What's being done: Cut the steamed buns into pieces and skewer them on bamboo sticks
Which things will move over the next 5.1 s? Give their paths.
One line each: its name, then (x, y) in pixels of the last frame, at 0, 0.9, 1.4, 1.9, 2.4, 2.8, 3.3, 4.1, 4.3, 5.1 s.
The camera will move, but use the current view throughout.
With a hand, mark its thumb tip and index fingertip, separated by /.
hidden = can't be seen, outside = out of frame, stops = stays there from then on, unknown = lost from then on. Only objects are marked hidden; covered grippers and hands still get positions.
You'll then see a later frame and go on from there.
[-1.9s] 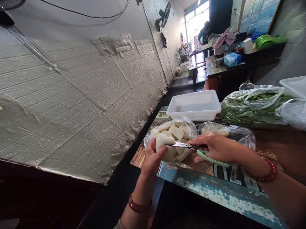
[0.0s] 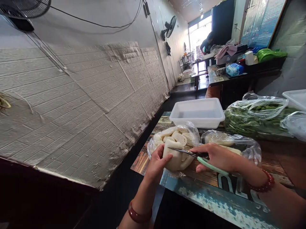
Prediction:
scissors with mint-green handles: (197, 156) (190, 156) (191, 155) (188, 154) (187, 156) (189, 152) (193, 152) (195, 154) stops
white steamed bun: (173, 156) (170, 156) (170, 154) (170, 156) (159, 155) (160, 158) (162, 156) (162, 153) (164, 153) (168, 154)
left hand: (172, 154)/(173, 144) (170, 149)/(174, 145) (171, 148)/(175, 146) (173, 150)/(175, 149) (153, 145)/(159, 143) (151, 147)/(159, 143) (161, 154)/(162, 143) (163, 152)/(162, 141) (165, 152)/(164, 141) (171, 153)/(167, 141)
right hand: (196, 173)/(187, 155) (188, 166)/(184, 161) (190, 167)/(184, 155) (186, 162)/(183, 157) (184, 163)/(183, 157) (186, 159)/(187, 154) (195, 168)/(187, 147) (196, 177)/(186, 149) (196, 179)/(186, 149) (196, 178)/(187, 153)

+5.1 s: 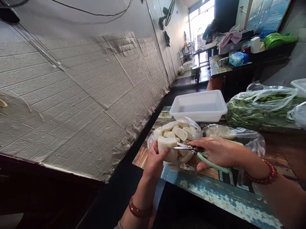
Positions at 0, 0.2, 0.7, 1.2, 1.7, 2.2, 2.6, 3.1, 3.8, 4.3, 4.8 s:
scissors with mint-green handles: (197, 151) (196, 151) (196, 151) (195, 150) (197, 151) (194, 152) (194, 150) (191, 152) (191, 151) (188, 151) (188, 149)
left hand: (170, 148)/(167, 136) (170, 149)/(166, 137) (169, 150)/(166, 139) (166, 149)/(164, 137) (166, 149)/(165, 137) (173, 152)/(168, 140) (167, 151)/(172, 143) stops
right hand: (196, 172)/(187, 148) (196, 171)/(187, 147) (195, 160)/(191, 157) (196, 165)/(189, 152) (198, 167)/(188, 149) (194, 171)/(184, 149) (192, 164)/(185, 148) (189, 168)/(182, 149) (188, 163)/(183, 149) (184, 159)/(180, 151) (185, 157)/(183, 152)

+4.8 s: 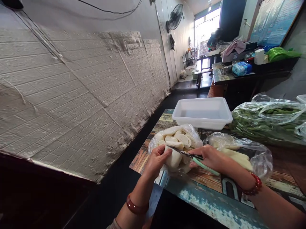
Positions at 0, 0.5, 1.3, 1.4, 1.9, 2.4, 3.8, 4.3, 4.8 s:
scissors with mint-green handles: (192, 157) (192, 158) (185, 156) (184, 156) (192, 142) (194, 152) (202, 155) (201, 157) (203, 158)
white steamed bun: (174, 156) (173, 158) (171, 161) (168, 160) (164, 160) (169, 156) (167, 152) (169, 152) (173, 154)
left hand: (174, 149)/(176, 149) (173, 150)/(176, 148) (170, 154)/(173, 152) (165, 152)/(170, 149) (161, 153)/(165, 149) (163, 150)/(167, 143) (167, 154)/(168, 141) (170, 153)/(171, 141) (174, 155)/(175, 144)
right hand: (190, 166)/(187, 160) (191, 170)/(187, 155) (180, 162)/(186, 162) (180, 163)/(186, 162) (183, 150)/(184, 147) (191, 163)/(188, 153) (201, 171)/(191, 148) (203, 179)/(191, 150) (203, 181)/(191, 151)

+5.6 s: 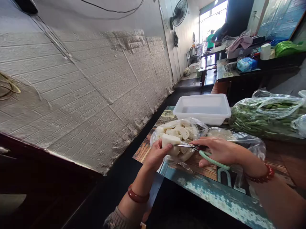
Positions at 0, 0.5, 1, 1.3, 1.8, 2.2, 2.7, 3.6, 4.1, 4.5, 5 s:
scissors with mint-green handles: (198, 149) (200, 149) (196, 148) (198, 147) (199, 149) (198, 149) (197, 149) (194, 148) stops
left hand: (173, 146)/(176, 139) (173, 147)/(175, 139) (167, 146)/(171, 135) (165, 147)/(170, 138) (170, 147)/(173, 140) (171, 147)/(172, 139) (176, 148)/(179, 140) (174, 143)/(178, 142) (173, 138)/(176, 141) (173, 138)/(175, 142) (172, 138)/(174, 139)
right hand: (198, 167)/(189, 144) (197, 160)/(190, 149) (195, 160)/(190, 147) (197, 162)/(191, 145) (198, 165)/(190, 145) (198, 167)/(189, 144) (195, 168)/(187, 144) (191, 161)/(186, 147) (188, 154)/(185, 148) (188, 154)/(188, 154) (191, 157)/(190, 151)

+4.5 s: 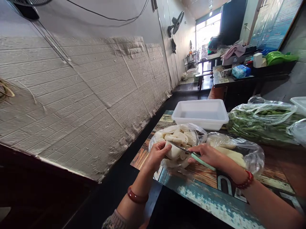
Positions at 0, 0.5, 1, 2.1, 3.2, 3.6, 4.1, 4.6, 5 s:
scissors with mint-green handles: (190, 153) (192, 154) (190, 153) (198, 144) (197, 153) (198, 154) stops
white steamed bun: (173, 151) (173, 152) (174, 153) (168, 147) (168, 147) (171, 147) stops
left hand: (173, 145)/(175, 149) (172, 145)/(174, 146) (176, 147)/(177, 148) (167, 146)/(169, 141) (169, 149)/(171, 141) (171, 150)/(173, 142) (171, 150)/(174, 144) (172, 151)/(174, 145) (173, 152)/(175, 147)
right hand: (188, 161)/(187, 161) (191, 164)/(190, 158) (187, 162)/(188, 159) (193, 150)/(193, 147) (198, 172)/(189, 149) (199, 174)/(190, 152) (197, 167)/(191, 156) (198, 173)/(190, 151) (197, 170)/(190, 156)

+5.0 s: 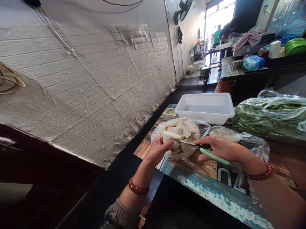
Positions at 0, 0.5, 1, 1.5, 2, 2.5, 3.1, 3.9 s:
scissors with mint-green handles: (200, 148) (197, 147) (196, 145) (195, 146) (195, 145) (194, 145) (193, 145) (188, 146)
white steamed bun: (171, 139) (169, 138) (168, 136) (174, 137) (173, 138) (173, 137) (176, 141) (164, 138)
left hand: (174, 142)/(176, 138) (171, 141)/(173, 137) (167, 137)/(170, 132) (173, 140)/(175, 136) (172, 139)/(174, 137) (171, 138)/(175, 136) (174, 138)/(178, 140) (161, 135)/(164, 133)
right hand: (197, 160)/(191, 148) (195, 156)/(191, 150) (196, 160)/(190, 143) (193, 160)/(187, 144) (192, 155)/(188, 148) (194, 158)/(187, 146) (191, 155)/(186, 147) (183, 153)/(189, 154)

